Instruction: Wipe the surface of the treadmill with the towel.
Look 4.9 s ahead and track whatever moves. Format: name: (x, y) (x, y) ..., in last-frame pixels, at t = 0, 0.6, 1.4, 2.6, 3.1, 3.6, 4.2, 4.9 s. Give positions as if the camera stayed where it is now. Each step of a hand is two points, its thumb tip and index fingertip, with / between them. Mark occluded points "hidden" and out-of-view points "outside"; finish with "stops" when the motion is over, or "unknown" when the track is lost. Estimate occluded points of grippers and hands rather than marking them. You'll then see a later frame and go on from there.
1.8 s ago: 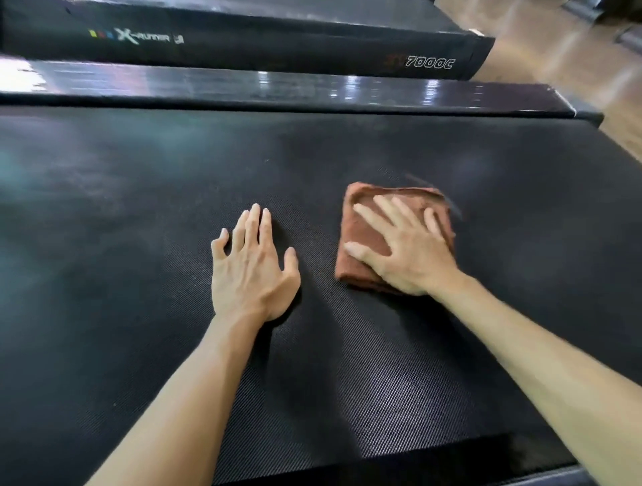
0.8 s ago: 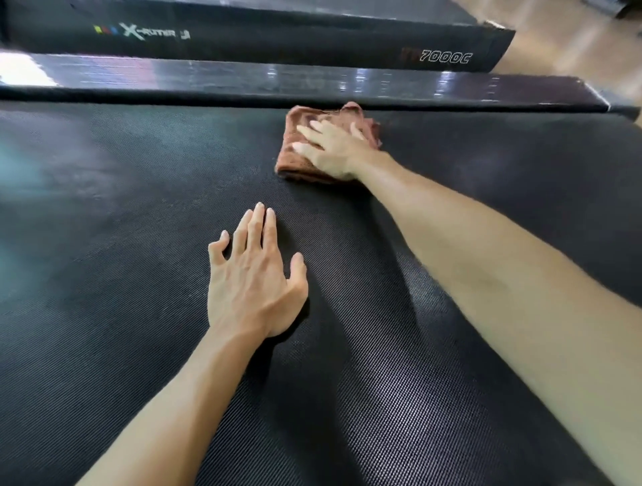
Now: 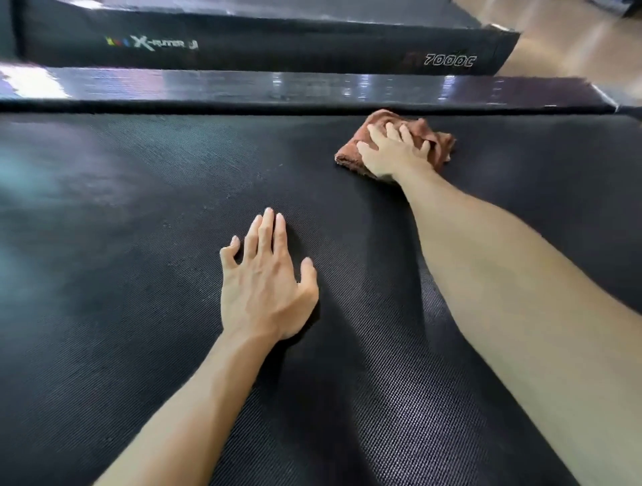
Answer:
brown folded towel: (395, 146) (381, 172) (411, 194) (201, 144) (276, 154) (238, 274) (271, 328) (435, 403)
left hand: (307, 256)/(276, 211) (307, 255)/(275, 212) (307, 256)/(275, 210) (224, 141)/(215, 141) (302, 157)/(297, 133) (275, 284)/(268, 238) (244, 334)/(233, 278) (416, 431)/(369, 372)
right hand: (360, 146)/(371, 129) (345, 179)/(350, 153) (371, 197)/(382, 170) (387, 216)/(384, 190) (385, 214)/(383, 188) (383, 217)/(385, 190) (280, 313)/(296, 254) (509, 435)/(457, 334)

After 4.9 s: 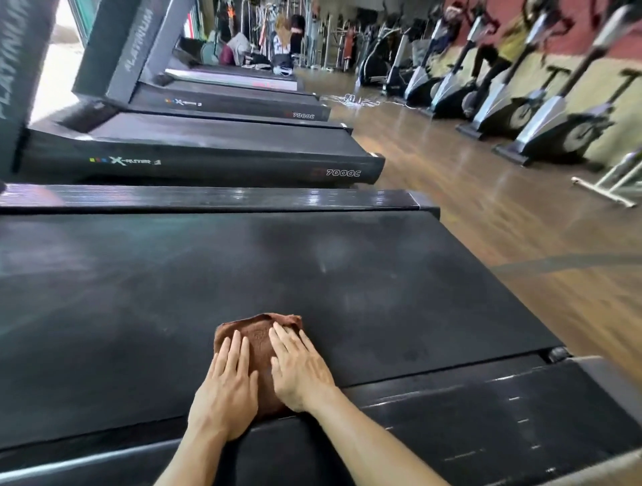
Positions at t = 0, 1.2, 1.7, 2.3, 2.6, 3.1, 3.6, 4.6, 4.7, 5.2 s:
brown folded towel: (260, 361) (444, 331) (450, 329) (444, 337) (409, 308) (402, 312) (388, 316) (375, 323) (395, 347) (398, 344)
left hand: (250, 377)/(234, 355) (443, 339)/(431, 310) (334, 325)/(320, 302) (332, 327)/(319, 304) (328, 328)/(318, 305) (332, 328)/(319, 304) (331, 328)/(319, 304) stops
right hand: (276, 358)/(275, 325) (458, 326)/(441, 304) (418, 323)/(415, 296) (414, 346)/(400, 318) (375, 311)/(373, 287) (369, 315)/(367, 290) (356, 319)/(355, 292) (342, 329)/(338, 303) (362, 357)/(351, 326) (365, 353)/(354, 324)

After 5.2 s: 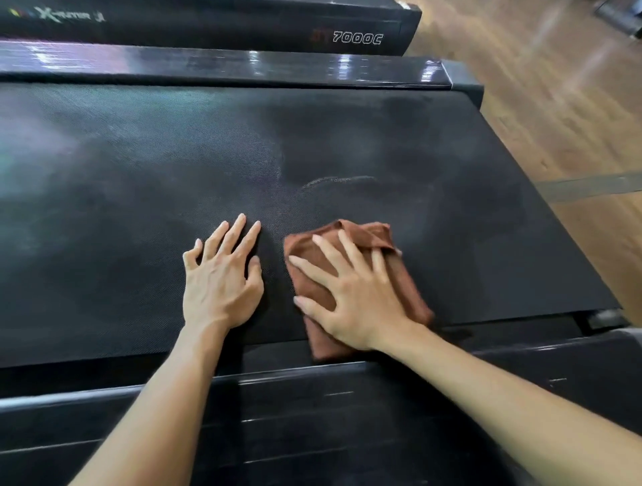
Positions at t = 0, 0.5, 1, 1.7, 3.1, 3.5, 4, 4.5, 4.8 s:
brown folded towel: (353, 289) (330, 273) (279, 285) (309, 277) (237, 266) (315, 252) (458, 264) (456, 251) (501, 279)
left hand: (253, 257)/(255, 221) (220, 267)/(217, 230) (193, 273)/(192, 231) (181, 272)/(188, 230) (250, 264)/(238, 223) (332, 255)/(322, 214) (466, 263)/(448, 221) (348, 254)/(344, 215) (351, 254)/(345, 217)
right hand: (299, 297)/(296, 254) (276, 277)/(273, 238) (224, 293)/(219, 251) (262, 269)/(262, 234) (278, 247)/(281, 215) (363, 255)/(340, 212) (500, 263)/(482, 225) (411, 231)/(427, 201) (452, 271)/(453, 236)

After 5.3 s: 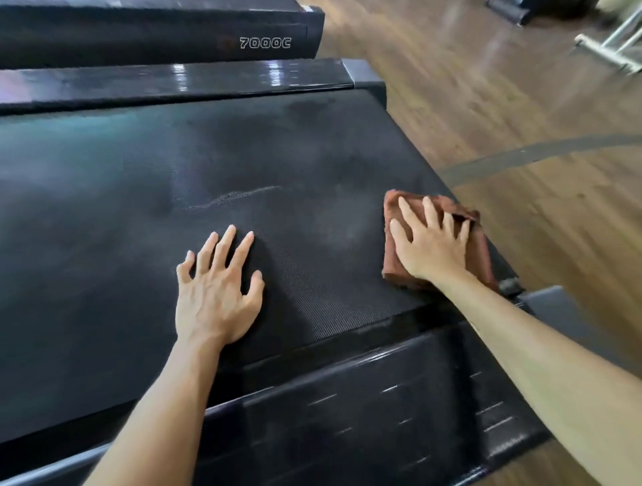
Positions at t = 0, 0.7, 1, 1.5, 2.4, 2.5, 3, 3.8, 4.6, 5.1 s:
brown folded towel: (435, 243) (410, 229) (448, 234) (451, 240) (467, 252) (461, 236) (432, 249) (360, 185) (357, 236) (331, 230)
right hand: (399, 222)/(409, 201) (363, 221)/(373, 195) (408, 212)/(429, 196) (415, 213)/(439, 198) (445, 223)/(470, 214) (454, 205)/(474, 203) (396, 233)/(396, 213) (323, 172)/(327, 157) (319, 240)/(305, 216) (294, 235)/(278, 214)

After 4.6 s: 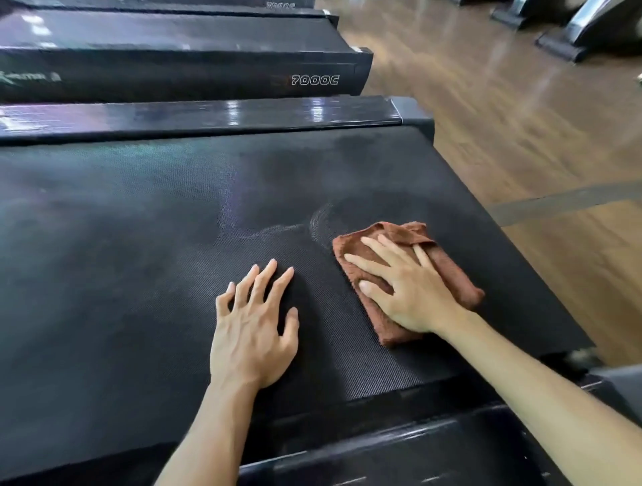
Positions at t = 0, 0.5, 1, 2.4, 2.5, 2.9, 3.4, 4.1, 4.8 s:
brown folded towel: (403, 281) (375, 272) (360, 257) (376, 226) (344, 236) (375, 225) (367, 218) (306, 225) (283, 211)
left hand: (292, 308)/(289, 269) (293, 309)/(288, 270) (292, 309)/(289, 270) (294, 310)/(286, 268) (294, 309)/(282, 268) (293, 310)/(283, 269) (294, 309)/(284, 268) (286, 302)/(264, 248) (311, 222)/(301, 190)
right hand: (362, 281)/(348, 254) (336, 274)/(321, 250) (325, 262)/(308, 241) (337, 216)/(326, 199) (311, 234)/(294, 217) (337, 213)/(331, 196) (330, 208)/(320, 194) (270, 224)/(256, 206) (375, 235)/(370, 214)

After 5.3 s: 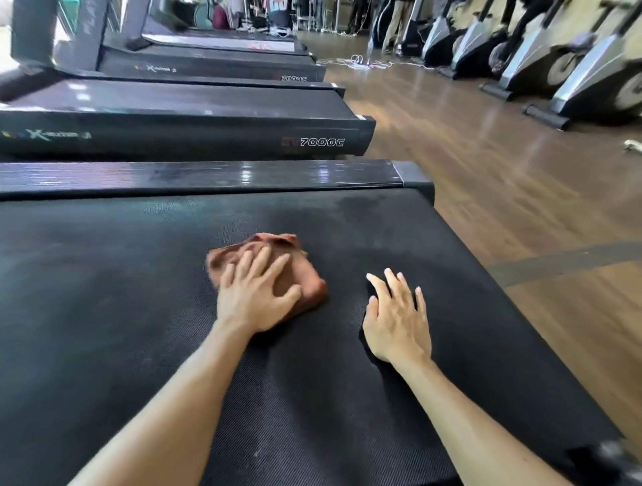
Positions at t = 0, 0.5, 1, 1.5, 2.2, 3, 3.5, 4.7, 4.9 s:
brown folded towel: (267, 277) (288, 276) (296, 285) (291, 308) (240, 374) (212, 353) (224, 350) (300, 305) (373, 303)
left hand: (295, 289)/(282, 256) (319, 287)/(304, 256) (323, 298)/(309, 264) (324, 326)/(311, 284) (282, 392)/(268, 337) (255, 366)/(232, 320) (208, 346)/(197, 304) (241, 327)/(218, 288) (242, 324)/(217, 287)
right hand: (377, 296)/(375, 270) (375, 296)/(374, 269) (375, 296)/(374, 269) (375, 297)/(374, 271) (326, 322)/(312, 293) (295, 296)/(284, 273) (238, 317)/(234, 286) (252, 314)/(258, 278) (329, 300)/(340, 272)

